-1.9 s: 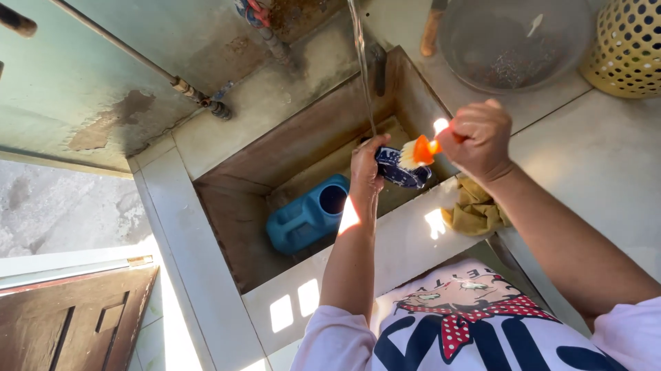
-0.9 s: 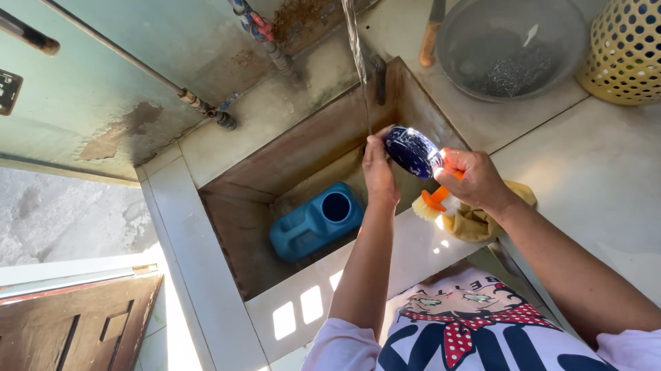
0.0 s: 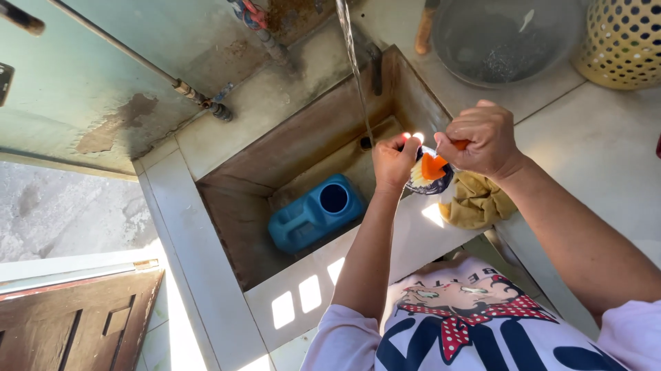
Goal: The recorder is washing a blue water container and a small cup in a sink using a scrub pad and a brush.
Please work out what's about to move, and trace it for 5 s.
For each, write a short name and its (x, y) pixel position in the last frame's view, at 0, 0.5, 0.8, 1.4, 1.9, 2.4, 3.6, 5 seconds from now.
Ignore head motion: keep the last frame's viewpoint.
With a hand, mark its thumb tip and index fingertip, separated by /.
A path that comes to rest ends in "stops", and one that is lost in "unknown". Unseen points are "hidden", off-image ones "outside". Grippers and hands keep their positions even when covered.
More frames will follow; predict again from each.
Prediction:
dark blue round lid: (428, 173) (416, 176) (404, 168) (398, 163) (395, 163) (398, 170) (387, 156) (408, 172)
orange scrub brush: (438, 162) (434, 161) (443, 144) (434, 151) (435, 141) (411, 166) (440, 173) (428, 161)
left hand: (415, 139)/(413, 149) (404, 139)/(399, 155) (380, 135)/(385, 140) (370, 132)/(375, 139) (372, 137)/(378, 139) (378, 143)/(382, 144) (365, 144)/(375, 136) (376, 134)/(385, 146)
right hand: (438, 135)/(463, 148) (437, 132)/(455, 149) (453, 116)/(475, 140) (448, 120)/(468, 148) (446, 113)/(465, 139) (416, 135)/(441, 157) (446, 151)/(460, 167) (427, 129)/(450, 149)

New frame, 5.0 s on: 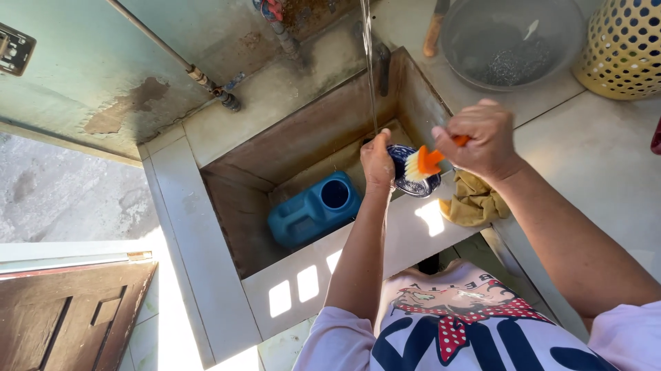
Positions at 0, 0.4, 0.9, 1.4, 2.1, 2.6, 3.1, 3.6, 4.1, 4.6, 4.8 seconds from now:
dark blue round lid: (412, 171) (404, 170) (396, 165) (382, 163) (392, 166) (401, 159) (419, 169) (415, 157) (409, 171) (407, 147) (423, 156)
orange scrub brush: (435, 158) (443, 143) (436, 155) (444, 158) (420, 172) (423, 173) (429, 140) (435, 136) (478, 51) (430, 164) (432, 144)
left hand: (383, 131)/(391, 144) (378, 132)/(383, 143) (373, 141)/(384, 144) (362, 149)/(369, 148) (372, 134)/(401, 144) (371, 137)/(406, 121) (388, 137)/(426, 133) (382, 131)/(412, 130) (371, 152)/(412, 148) (373, 130)/(404, 123) (395, 131)/(427, 129)
right hand: (437, 126)/(457, 148) (448, 115)/(459, 137) (441, 128)/(456, 148) (447, 135)/(457, 155) (424, 152)/(436, 168) (423, 157)/(440, 170) (433, 139)/(453, 148) (435, 130)/(451, 127) (486, 56)/(482, 47) (435, 175)/(440, 161) (435, 155)/(445, 137)

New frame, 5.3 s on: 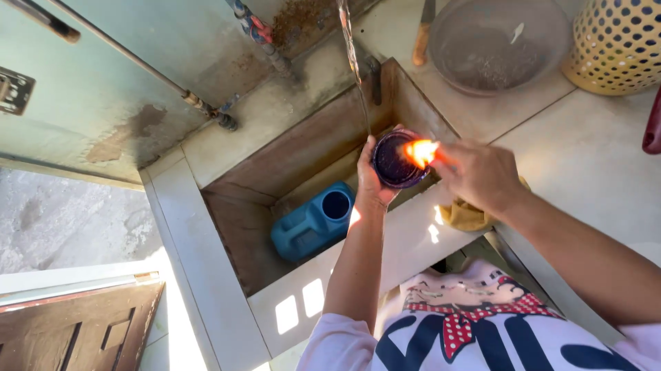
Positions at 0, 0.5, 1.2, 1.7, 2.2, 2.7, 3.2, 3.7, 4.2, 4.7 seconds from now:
dark blue round lid: (401, 159) (400, 154) (400, 148) (403, 160) (384, 151) (402, 150) (409, 150) (404, 144) (397, 144) (389, 156)
orange scrub brush: (428, 154) (417, 174) (426, 139) (419, 146) (415, 156) (411, 173) (415, 147) (404, 155) (403, 157) (415, 146)
left hand: (370, 136)/(401, 128) (376, 129)/(404, 124) (390, 125)/(404, 121) (371, 138)/(395, 123) (353, 134)/(380, 119) (371, 131)/(399, 120) (379, 134)/(408, 117) (361, 132)/(401, 125) (362, 130)/(387, 114) (354, 138)/(386, 120)
right hand: (434, 167)/(433, 152) (423, 187)/(420, 171) (434, 152)/(441, 145) (422, 155)/(424, 145) (421, 165)/(422, 150) (419, 185)/(415, 168) (418, 153)/(417, 141) (410, 165)/(410, 152) (410, 171)/(407, 157) (419, 153)/(421, 138)

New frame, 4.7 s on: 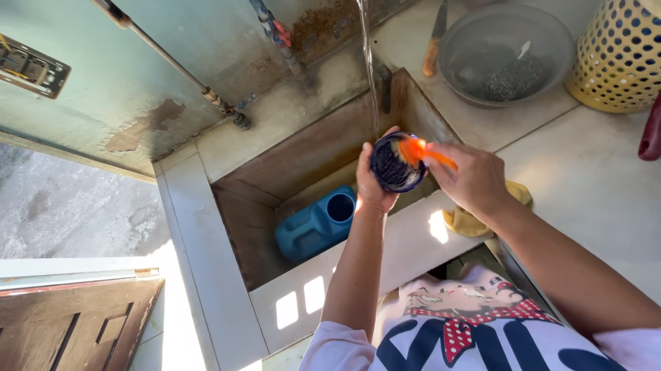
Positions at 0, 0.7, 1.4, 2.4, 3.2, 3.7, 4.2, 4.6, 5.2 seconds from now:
dark blue round lid: (398, 163) (396, 161) (393, 163) (379, 148) (374, 160) (396, 180) (396, 184) (396, 181) (395, 169)
orange scrub brush: (424, 154) (405, 177) (424, 163) (411, 161) (412, 174) (402, 179) (420, 157) (415, 163) (419, 154)
left hand: (365, 143)/(397, 128) (363, 144)/(394, 130) (362, 144)/(392, 131) (365, 131)/(370, 129) (353, 139)/(367, 145) (388, 150)/(399, 156) (389, 146)/(394, 155) (383, 136)/(389, 149) (381, 125)/(389, 141)
right hand: (427, 161)/(430, 146) (412, 189)/(408, 172) (431, 173)/(432, 157) (414, 167)/(414, 155) (419, 180)/(417, 166) (398, 179)/(421, 174) (420, 152)/(440, 153) (418, 161)/(445, 161) (421, 153)/(438, 165)

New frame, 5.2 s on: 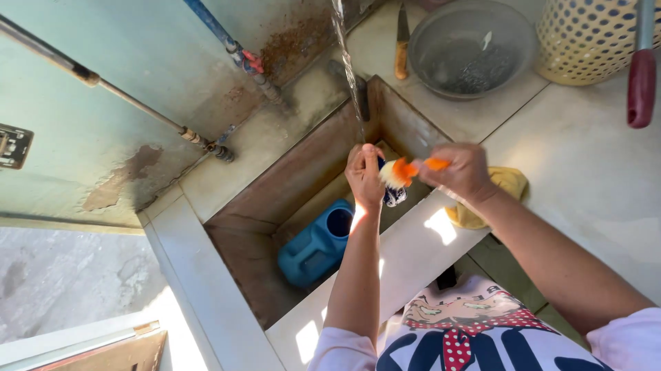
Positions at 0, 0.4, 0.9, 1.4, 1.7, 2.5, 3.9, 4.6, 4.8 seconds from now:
dark blue round lid: (391, 185) (393, 180) (382, 159) (383, 156) (388, 154) (391, 150) (387, 165) (403, 180) (402, 189)
orange scrub brush: (413, 169) (407, 159) (400, 147) (416, 130) (411, 138) (394, 161) (403, 146) (404, 163) (416, 149)
left hand: (369, 145)/(379, 158) (373, 141)/(379, 153) (358, 135)/(368, 156) (347, 146)/(361, 169) (351, 151)/(371, 145) (354, 148)/(380, 142) (403, 165)/(386, 169) (386, 171)/(386, 165) (373, 155)/(376, 179)
right hand: (416, 167)/(434, 176) (406, 157)/(433, 166) (400, 145)/(430, 149) (411, 132)/(441, 137) (403, 140)/(431, 147) (394, 165)/(420, 161) (408, 156)/(405, 143) (403, 150)/(420, 151) (413, 136)/(432, 137)

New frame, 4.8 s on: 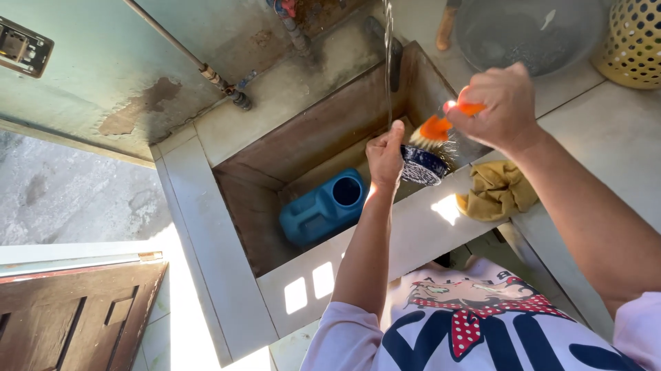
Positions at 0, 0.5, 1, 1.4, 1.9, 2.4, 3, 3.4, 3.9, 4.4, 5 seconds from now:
dark blue round lid: (421, 165) (419, 166) (399, 165) (393, 156) (395, 129) (398, 127) (389, 128) (380, 124) (378, 100) (378, 103) (421, 112)
orange scrub brush: (446, 123) (415, 161) (427, 128) (433, 127) (424, 107) (420, 104) (415, 102) (425, 104) (425, 108) (416, 111) (528, 118)
left hand: (398, 124)/(396, 151) (407, 118)/(411, 134) (386, 122)/(390, 136) (373, 117)/(375, 124) (372, 110)/(364, 131) (370, 115)/(370, 132) (360, 121)/(363, 116) (345, 125)/(367, 110) (346, 122)/(366, 102) (366, 113)/(374, 111) (405, 101)/(408, 104)
right hand: (446, 107)/(466, 112) (414, 133)/(444, 142) (437, 97)/(462, 119) (438, 102)/(460, 113) (440, 86)/(446, 96) (433, 79)/(445, 98) (430, 80)/(446, 97) (440, 88)/(444, 106) (431, 96)/(445, 126) (417, 102)/(444, 125) (542, 118)/(550, 124)

